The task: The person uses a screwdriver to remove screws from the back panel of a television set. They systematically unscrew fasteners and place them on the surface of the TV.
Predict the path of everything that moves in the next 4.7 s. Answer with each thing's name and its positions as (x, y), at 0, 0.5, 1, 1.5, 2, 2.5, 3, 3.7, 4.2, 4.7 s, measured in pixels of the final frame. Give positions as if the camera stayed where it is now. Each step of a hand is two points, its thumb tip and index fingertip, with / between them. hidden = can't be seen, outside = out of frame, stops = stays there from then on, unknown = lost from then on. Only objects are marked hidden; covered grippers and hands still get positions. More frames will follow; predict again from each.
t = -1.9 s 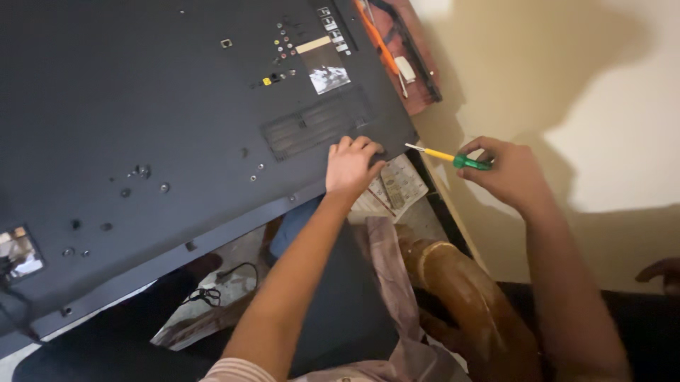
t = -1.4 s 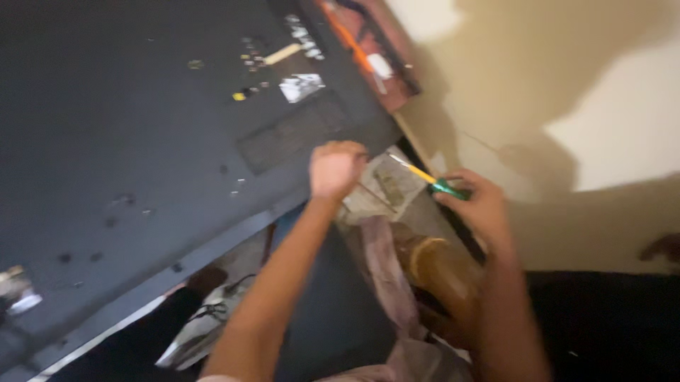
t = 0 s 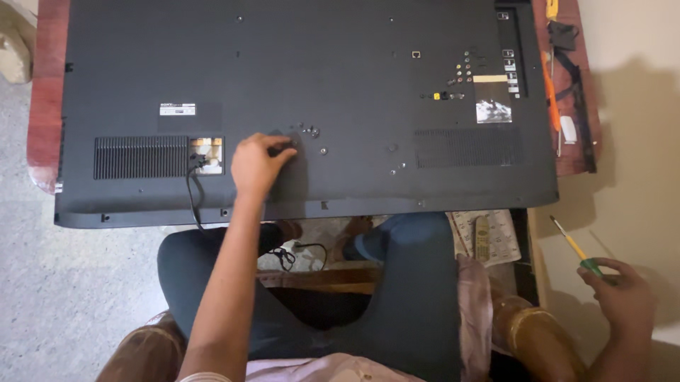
green and yellow screwdriver: (579, 251) (573, 247) (574, 251) (574, 251) (521, 217) (480, 212) (479, 212) (495, 238) (489, 234) (445, 179)
small black screw: hidden hidden hidden hidden hidden hidden (283, 156) (321, 191) (320, 200) (420, 214)
left hand: (292, 150)/(284, 138) (285, 137)/(280, 132) (308, 130)/(306, 123) (255, 130)/(251, 130) (191, 152)/(201, 145) (285, 158)/(280, 144) (276, 159)/(276, 155) (316, 195)/(320, 193) (314, 203)/(319, 201) (409, 211)/(417, 209)
right hand: (580, 271)/(595, 265) (577, 271)/(591, 264) (579, 272)/(591, 264) (576, 272)/(592, 266) (535, 241)/(509, 233) (493, 230)/(479, 225) (488, 230)/(475, 225) (502, 258)/(492, 250) (487, 256)/(485, 244) (426, 215)/(436, 193)

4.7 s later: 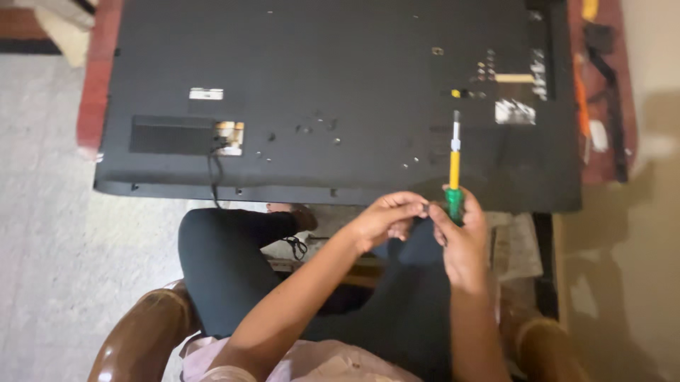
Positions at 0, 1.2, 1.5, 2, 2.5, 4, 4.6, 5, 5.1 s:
green and yellow screwdriver: (455, 174) (395, 140) (338, 135) (293, 167) (288, 171) (239, 182) (234, 184) hidden hidden
small black screw: (427, 208) (377, 173) (318, 169) (241, 188) (238, 190) (222, 194) (227, 192) hidden hidden
left hand: (416, 204)/(426, 203) (374, 182)/(374, 169) (315, 175)/(315, 166) (238, 194)/(236, 187) (237, 196)/(232, 186) (239, 199)/(228, 188) (237, 198)/(234, 190) (240, 199)/(233, 194) (240, 199)/(231, 198)
right hand: (432, 208)/(445, 188) (388, 174)/(399, 152) (330, 170)/(341, 148) (296, 197)/(303, 177) (299, 195)/(297, 170) (260, 183)/(244, 177) (257, 190)/(247, 186) (235, 194)/(240, 187) (226, 189)/(230, 185)

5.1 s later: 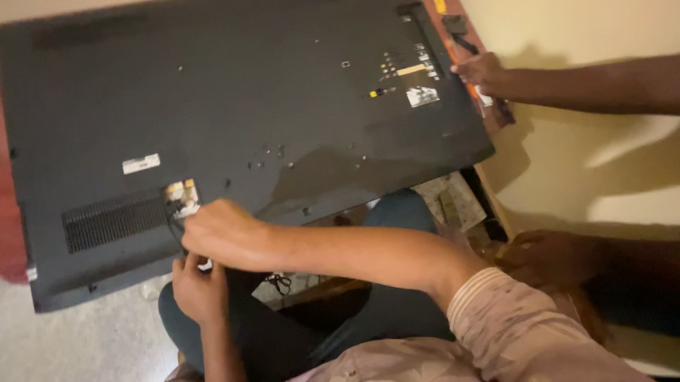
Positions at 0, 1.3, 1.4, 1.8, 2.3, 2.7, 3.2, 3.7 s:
green and yellow screwdriver: hidden (230, 225) (231, 223) (277, 237) (319, 245) (322, 202) (316, 200) (313, 202)
left hand: (217, 254)/(206, 257) (221, 254)/(207, 243) (222, 252)/(207, 242) (217, 257)/(211, 246) (197, 245)/(191, 249) (215, 235)/(219, 233) (298, 237)/(300, 236) (302, 239)/(301, 230)
right hand: (206, 246)/(209, 240) (246, 228)/(239, 211) (251, 223)/(237, 210) (294, 246)/(287, 229) (335, 256)/(329, 240) (332, 223)/(327, 210) (312, 234)/(319, 212) (312, 234)/(320, 210)

